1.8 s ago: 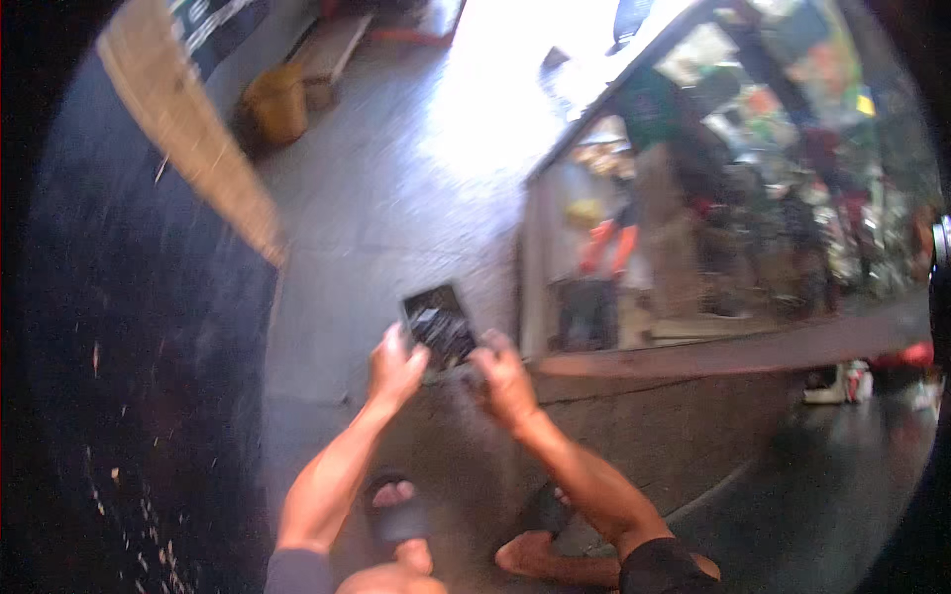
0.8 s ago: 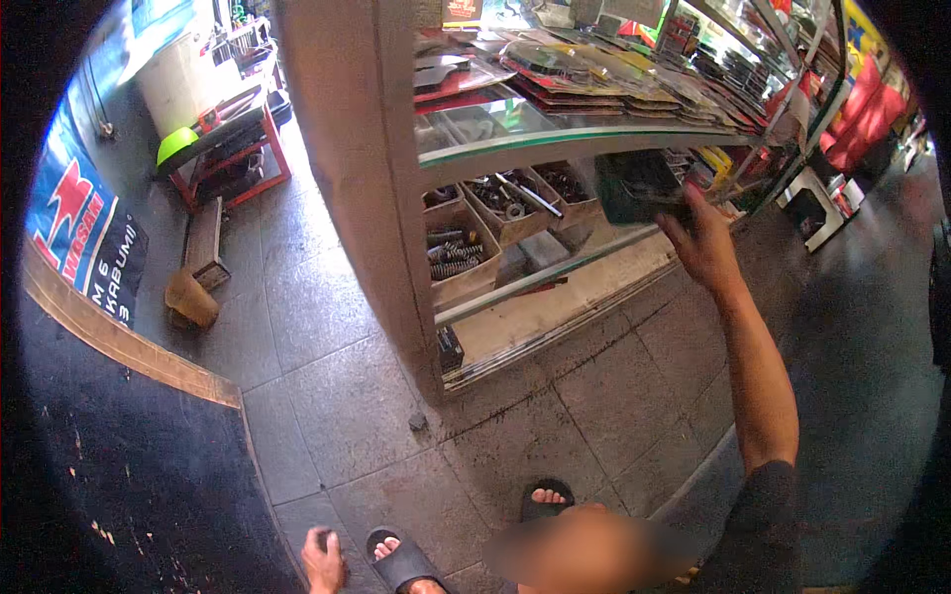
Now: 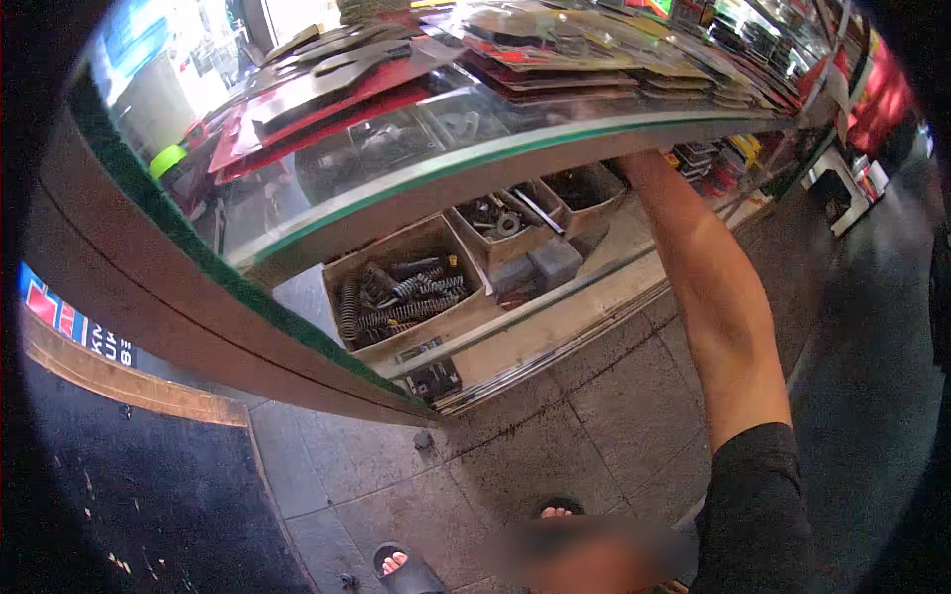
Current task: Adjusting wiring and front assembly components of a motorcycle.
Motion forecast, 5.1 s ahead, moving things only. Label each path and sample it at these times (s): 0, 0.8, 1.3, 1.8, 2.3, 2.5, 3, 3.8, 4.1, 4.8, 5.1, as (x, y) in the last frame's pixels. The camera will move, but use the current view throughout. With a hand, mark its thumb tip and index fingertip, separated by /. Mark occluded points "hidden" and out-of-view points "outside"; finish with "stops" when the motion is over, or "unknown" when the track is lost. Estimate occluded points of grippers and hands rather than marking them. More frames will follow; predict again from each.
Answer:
flat black rubber washer: (423, 440) (445, 480) (479, 462) (514, 441) (547, 419) (530, 436) (502, 464) hidden hidden hidden hidden
left hand: (355, 545)/(352, 542) (327, 553)/(320, 546) outside outside (366, 589)/(350, 587) (368, 578)/(343, 578) (342, 563)/(336, 565) unknown
right hand: (592, 97)/(593, 73) (455, 486)/(441, 466) (605, 148)/(619, 126) (630, 301)/(624, 286) (545, 426)/(540, 422) (526, 443)/(521, 439) (509, 478)/(493, 471) unknown

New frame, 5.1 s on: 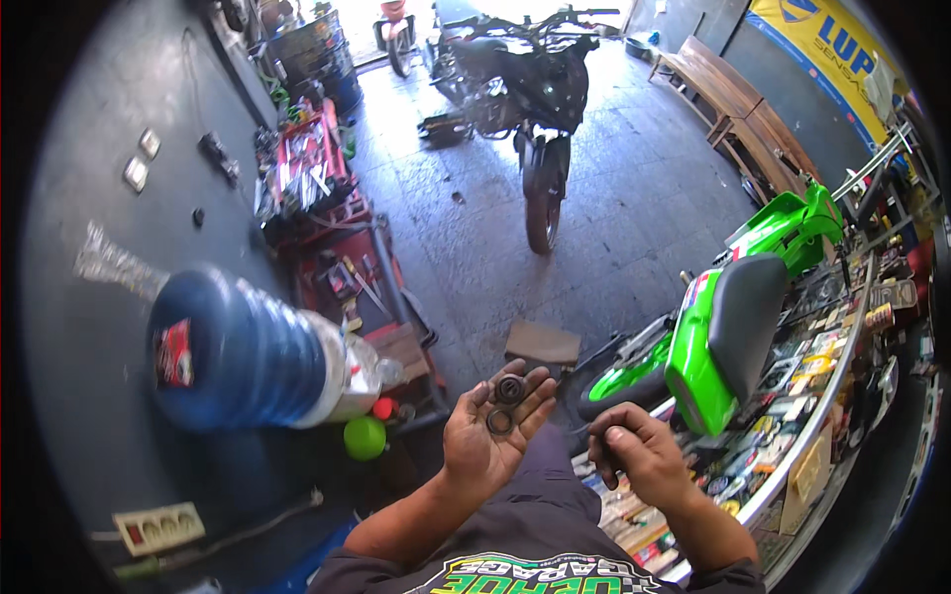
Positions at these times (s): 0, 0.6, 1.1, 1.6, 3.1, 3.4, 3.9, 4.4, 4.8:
flat black rubber washer: (609, 444) (522, 158) (467, 61) (458, 26) (471, 4) (484, 10) stops
thick flanged rubber bushing: (510, 391) (504, 142) (459, 50) (437, 22) (467, 1) (481, 0) (484, 6) (489, 7) outside
thin black rubber ring: (499, 422) (492, 179) hidden hidden hidden hidden hidden hidden (474, 5)
left hand: (485, 382)/(522, 364) (480, 160)/(510, 152) (453, 61)/(467, 66) (432, 29)/(445, 35) (461, 7)/(472, 9) (475, 9)/(487, 1) (478, 11)/(482, 11) (484, 13)/(486, 14) (479, 5)/(484, 8)
right hand: (612, 430)/(595, 429) (516, 166)/(515, 151) (464, 63)/(470, 58) (456, 26)/(455, 26) (465, 6)/(473, 4) (484, 7)/(487, 13) (485, 8)/(489, 12) (490, 7)/(498, 14) (485, 9)/(488, 12)

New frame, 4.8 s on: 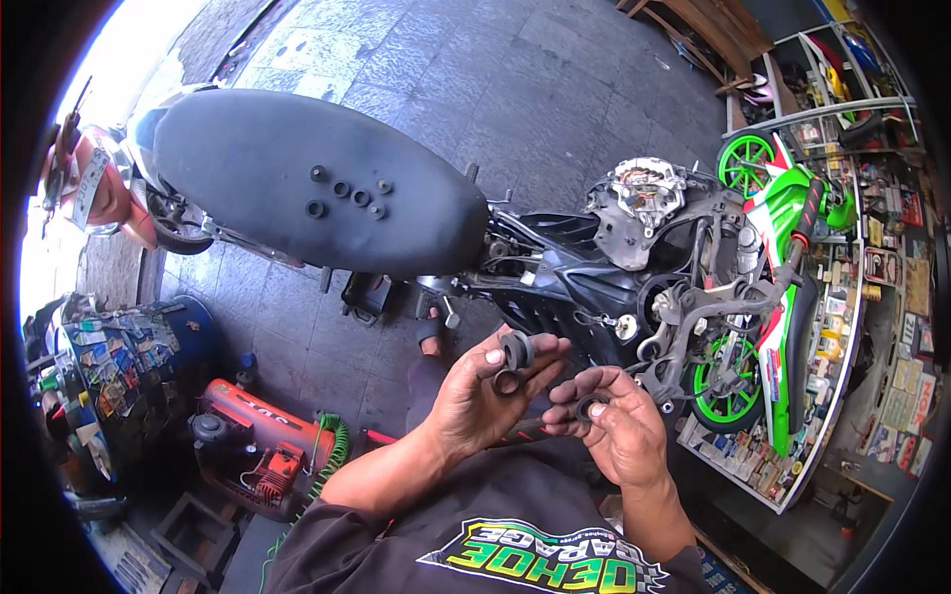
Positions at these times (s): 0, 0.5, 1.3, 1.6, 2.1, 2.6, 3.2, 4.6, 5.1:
flat black rubber washer: (590, 407) (574, 409) hidden hidden hidden hidden hidden hidden (762, 323)
thick flanged rubber bushing: (514, 350) (508, 351) (619, 360) (637, 357) (643, 357) (646, 354) (652, 350) (650, 314) (664, 301)
motorcycle handlebar with red-black grips: (695, 309) (695, 309) (685, 316) (686, 318) (688, 320) (687, 319) (686, 319) (689, 318) (685, 326)
left hand: (502, 351)/(528, 349) (494, 354)/(510, 348) (611, 362)/(608, 355) (628, 357)/(620, 349) (638, 359)/(628, 347) (643, 361)/(643, 349) (649, 356)/(651, 346) (655, 310)/(647, 307) (672, 285)/(688, 283)
right hand: (595, 404)/(580, 379) (583, 400)/(568, 384) (652, 440)/(645, 424) (650, 422)/(643, 390) (662, 417)/(654, 386) (661, 415)/(650, 385) (658, 412)/(646, 386) (713, 417)/(704, 407) (772, 332)/(753, 304)

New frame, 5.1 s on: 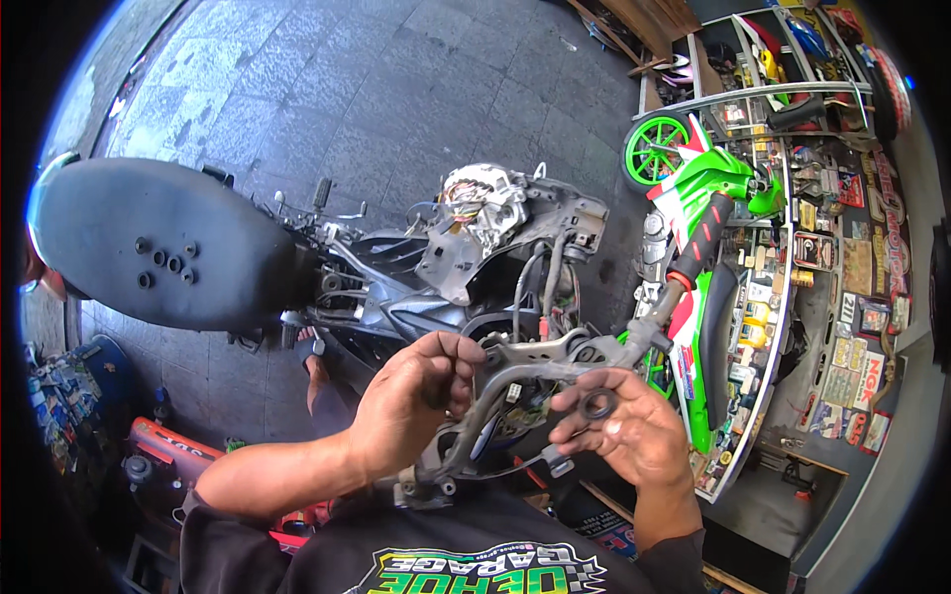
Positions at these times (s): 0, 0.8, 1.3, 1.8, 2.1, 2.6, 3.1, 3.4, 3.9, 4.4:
flat black rubber washer: (597, 402) (560, 428) (510, 374) (468, 329) (472, 330) (497, 353) (496, 351) (495, 348) (499, 356) (490, 354)
left hand: (446, 365)/(477, 356) (528, 430)/(528, 409) (473, 370)/(467, 373) (452, 321)/(453, 332) (459, 324)/(461, 333) (482, 348)/(480, 350) (481, 349)/(487, 343) (481, 349)/(486, 342) (491, 367)/(487, 348) (415, 278)/(478, 303)
right hand: (611, 416)/(587, 375) (564, 434)/(553, 417) (549, 411)/(541, 369) (506, 358)/(493, 336) (512, 356)/(500, 338) (524, 364)/(515, 347) (514, 353)/(505, 341) (513, 356)/(506, 342) (513, 356)/(502, 335) (506, 358)/(499, 330)

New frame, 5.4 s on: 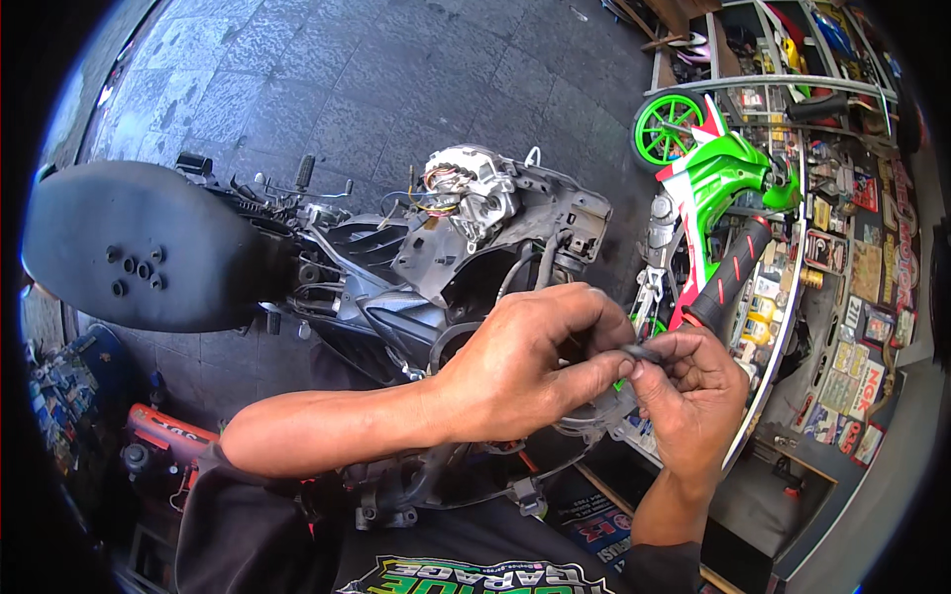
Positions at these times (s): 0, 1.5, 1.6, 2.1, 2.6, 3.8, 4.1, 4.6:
thick flanged rubber bushing: (639, 356) (564, 368) (566, 370) hidden hidden hidden hidden (561, 381)
left hand: (611, 365)/(608, 352) (550, 369)/(548, 355) (551, 367)/(547, 353) (557, 363)/(547, 354) (561, 356)/(556, 339) (541, 387)/(565, 368) (545, 386)/(583, 359) (539, 393)/(587, 370)
right hand: (633, 361)/(644, 350) (620, 423)/(607, 363) (622, 425)/(609, 364) (609, 410)/(613, 371) (618, 416)/(613, 370) stops

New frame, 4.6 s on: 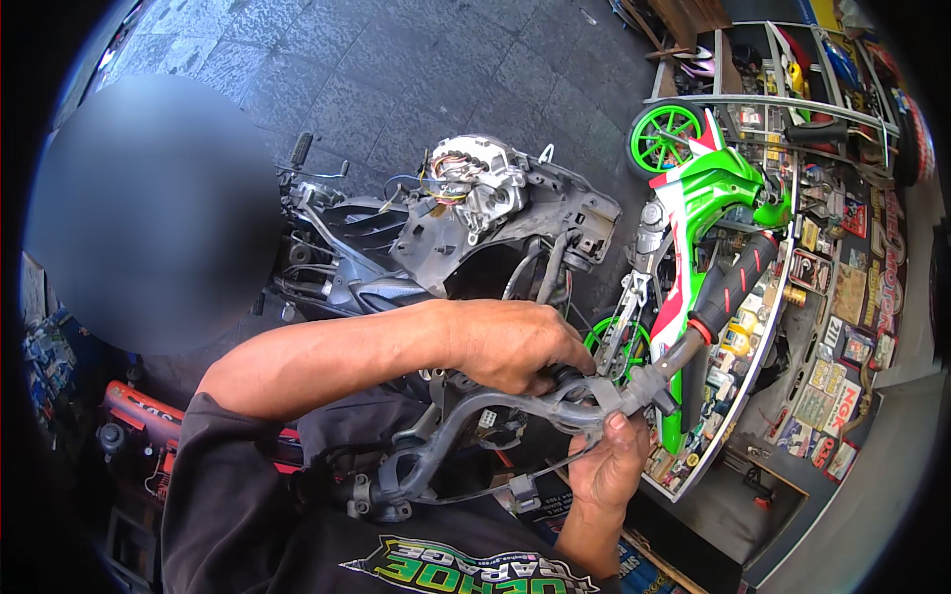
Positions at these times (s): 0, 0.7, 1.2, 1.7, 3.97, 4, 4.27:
left hand: (546, 389)/(593, 369) (560, 427)/(538, 355) (525, 365)/(519, 326) (480, 387)/(464, 362) (345, 495)/(303, 466) stops
right hand: (621, 419)/(620, 377) (665, 409)/(724, 343) (624, 338)/(640, 354) (624, 345)/(646, 359) (734, 277)/(735, 253) (734, 276)/(735, 252) (726, 272)/(739, 242)

